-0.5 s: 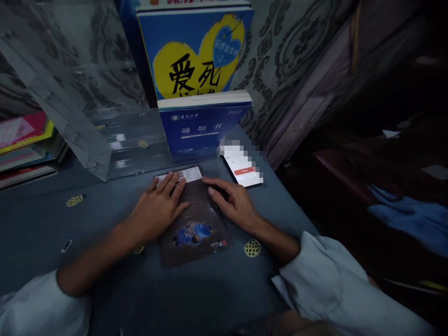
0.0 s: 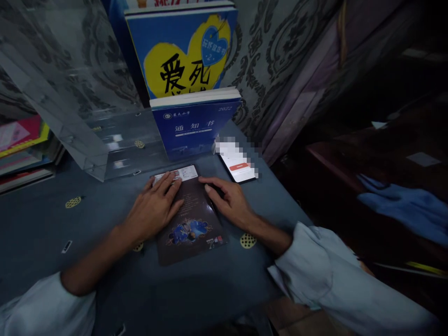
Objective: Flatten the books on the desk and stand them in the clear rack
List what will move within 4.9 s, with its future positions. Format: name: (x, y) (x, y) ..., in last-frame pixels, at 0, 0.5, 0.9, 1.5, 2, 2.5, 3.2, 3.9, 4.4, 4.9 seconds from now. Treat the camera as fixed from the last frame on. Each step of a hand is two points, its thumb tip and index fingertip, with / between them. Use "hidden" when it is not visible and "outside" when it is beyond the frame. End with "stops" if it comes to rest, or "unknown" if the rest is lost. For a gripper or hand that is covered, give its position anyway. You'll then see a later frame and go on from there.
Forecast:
left hand: (183, 198)/(182, 179) (191, 188)/(196, 172) (159, 195)/(164, 181) (156, 195)/(163, 181) (156, 196)/(163, 182) (175, 196)/(176, 177) (218, 266)/(232, 237) (213, 260)/(236, 248) (210, 252)/(230, 242) (206, 249)/(229, 234)
right hand: (206, 186)/(195, 180) (205, 189)/(194, 182) (205, 190)/(192, 184) (187, 181)/(179, 175) (191, 181)/(183, 175) (199, 180)/(189, 174) (199, 179)/(190, 168) (195, 191)/(186, 178) (204, 197)/(192, 184) (203, 200)/(192, 190)

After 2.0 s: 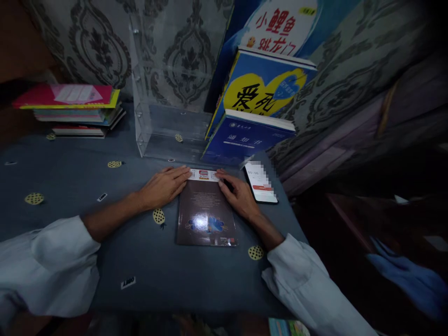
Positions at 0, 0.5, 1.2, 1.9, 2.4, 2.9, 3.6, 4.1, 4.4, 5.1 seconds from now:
paperback with blue illustrated front and brown back: (205, 203) (205, 206) (208, 203) (206, 201) (208, 202) (212, 199) (213, 200) (208, 200) (205, 199) (195, 191)
left hand: (185, 183)/(192, 175) (202, 190)/(205, 174) (226, 262)/(244, 242) (222, 255)/(245, 254) (221, 248)/(240, 246) (219, 244)/(244, 238) (197, 179)/(215, 166) (198, 179)/(201, 171) (193, 178)/(179, 183) (183, 177)/(176, 170)
right hand: (219, 183)/(212, 175) (228, 184)/(219, 176) (228, 183)/(222, 171) (220, 192)/(214, 179) (228, 200)/(221, 185) (228, 202)/(219, 190) (207, 222)/(201, 210) (216, 230)/(209, 216) (230, 221)/(229, 194) (238, 197)/(230, 182)

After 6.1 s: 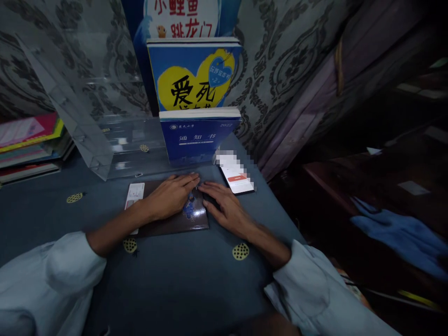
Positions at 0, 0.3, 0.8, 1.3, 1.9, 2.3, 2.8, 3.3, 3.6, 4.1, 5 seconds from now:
paperback with blue illustrated front and brown back: (167, 207) (168, 205) (165, 205) (165, 206) (162, 208) (171, 248) (179, 299) (168, 241) (163, 204) (179, 214) (181, 213)
left hand: (188, 192)/(201, 180) (186, 193)/(200, 181) (187, 192)/(201, 180) (187, 201)/(191, 182) (156, 203)/(158, 181) (161, 241)/(169, 206) (167, 282)/(184, 231) (135, 268)/(150, 251) (120, 200)/(144, 201) (150, 199)/(153, 195) (155, 196)/(158, 180)
right hand: (204, 201)/(195, 188) (203, 202)/(193, 192) (206, 230)/(192, 217) (209, 235)/(192, 222) (207, 242)/(195, 227) (210, 329)/(196, 282) outside/(208, 321) (204, 241)/(208, 193) (193, 203)/(185, 199) (203, 201)/(198, 194) (186, 187)/(182, 175)

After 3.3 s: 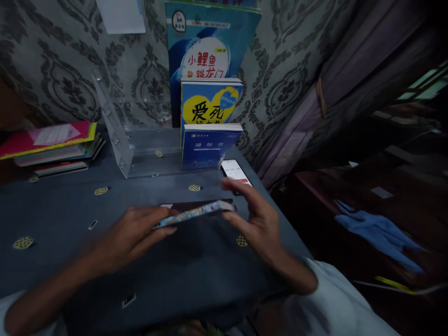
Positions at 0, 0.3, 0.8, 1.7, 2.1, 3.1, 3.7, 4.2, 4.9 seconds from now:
paperback with blue illustrated front and brown back: (195, 213) (189, 189) (191, 207) (192, 208) (175, 218) (175, 213) (174, 214) (176, 209) (186, 202)
left hand: (172, 229)/(178, 223) (165, 180)/(172, 188) (169, 192)/(170, 190) (171, 191)/(173, 179) (178, 186)/(184, 185) (200, 211)/(196, 209) (201, 211)/(196, 208) (197, 204)/(196, 195) (198, 214)/(196, 188)
right hand: (221, 211)/(223, 180) (212, 187)/(202, 189) (211, 198)/(207, 192) (196, 186)/(192, 176) (212, 194)/(204, 192) (220, 187)/(211, 186) (217, 194)/(207, 192) (207, 197)/(197, 196) (197, 183)/(189, 177)

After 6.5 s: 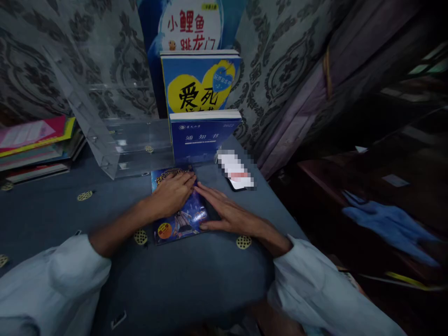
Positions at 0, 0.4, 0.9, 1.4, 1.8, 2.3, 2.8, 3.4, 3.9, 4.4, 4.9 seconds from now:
paperback with blue illustrated front and brown back: (179, 203) (178, 203) (178, 202) (178, 203) (177, 209) (187, 203) (201, 175) (203, 134) (197, 136) (198, 138) (198, 141)
left hand: (192, 189)/(196, 178) (190, 187)/(195, 175) (198, 257)/(212, 232) (167, 204)/(157, 181) (158, 190)/(158, 182) (168, 187)/(171, 166) (179, 185)/(185, 171) (176, 136)/(177, 134) (175, 137)/(171, 131) (174, 136)/(167, 114) (172, 136)/(169, 119)
right hand: (199, 229)/(193, 186) (200, 229)/(194, 183) (201, 209)/(194, 183) (187, 206)/(188, 182) (190, 212)/(189, 188) (211, 190)/(211, 163) (226, 180)/(225, 158) (227, 135)/(225, 121) (221, 139)/(216, 131) (217, 138)/(220, 119) (216, 139)/(213, 126)

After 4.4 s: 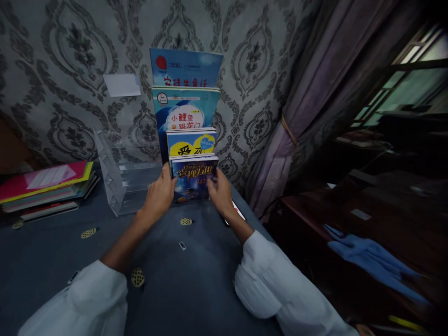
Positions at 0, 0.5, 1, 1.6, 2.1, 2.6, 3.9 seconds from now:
left hand: (174, 179)/(170, 163) (173, 178)/(171, 165) (172, 178)/(170, 165) (172, 179)/(167, 159) (172, 180)/(168, 159) (165, 189)/(167, 173) (164, 192)/(168, 183)
right hand: (209, 180)/(210, 166) (208, 180)/(205, 170) (209, 182)/(205, 172) (210, 174)/(209, 156) (210, 175)/(208, 157) unknown

